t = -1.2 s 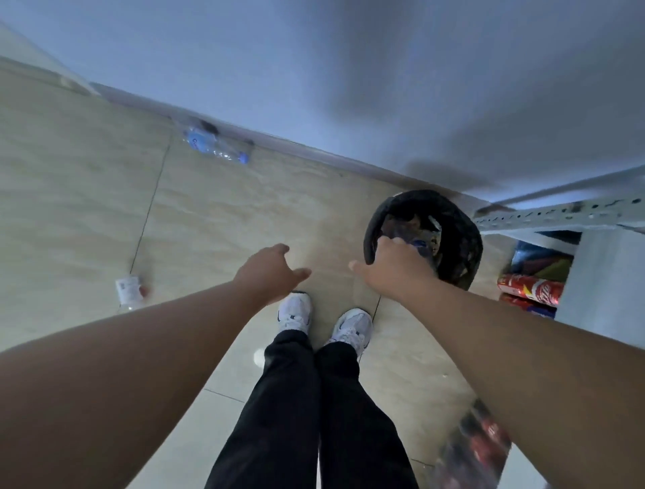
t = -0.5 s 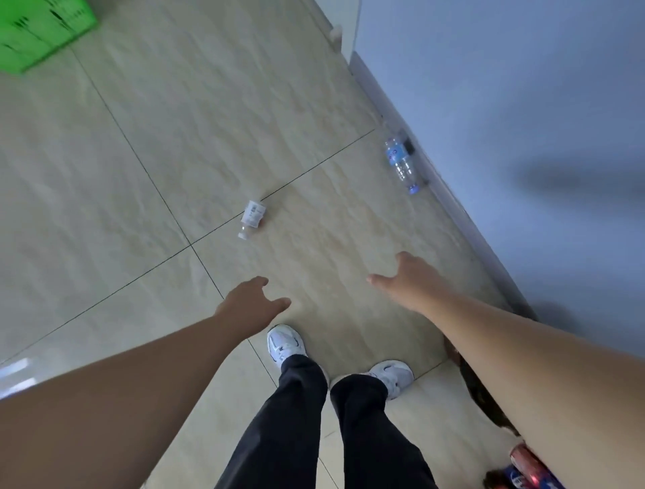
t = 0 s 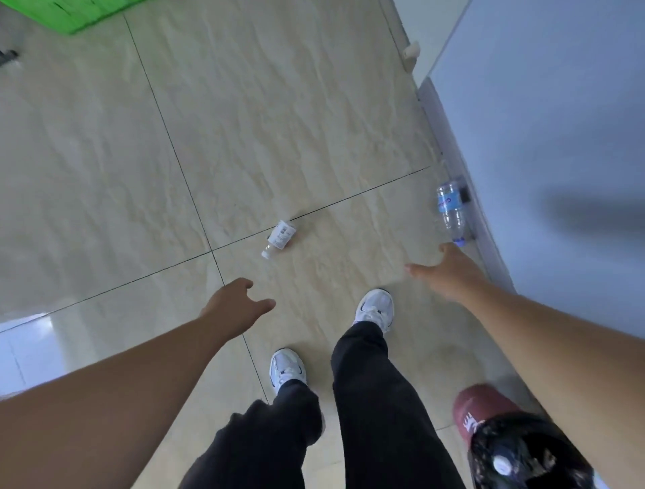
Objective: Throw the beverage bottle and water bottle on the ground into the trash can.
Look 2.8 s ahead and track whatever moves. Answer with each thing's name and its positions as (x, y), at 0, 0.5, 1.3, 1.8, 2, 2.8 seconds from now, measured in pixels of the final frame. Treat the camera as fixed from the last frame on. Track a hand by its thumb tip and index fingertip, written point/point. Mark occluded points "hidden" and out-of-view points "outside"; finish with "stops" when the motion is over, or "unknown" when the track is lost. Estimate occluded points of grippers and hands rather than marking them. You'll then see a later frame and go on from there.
small beverage bottle with white and red label: (279, 238) (279, 238) (298, 241) (347, 233) (385, 249) (515, 467)
clear water bottle with blue label: (450, 210) (450, 210) (412, 212) (403, 247) (431, 278) outside
left hand: (274, 299)/(250, 283) (300, 244)/(279, 233) (310, 238)/(305, 241) (357, 248)/(350, 244) (395, 265)/(382, 257) (525, 480)/(498, 470)
right hand: (403, 263)/(440, 245) (407, 228)/(432, 214) (398, 226)/(417, 226) (394, 258)/(395, 272) (421, 285)/(431, 301) outside

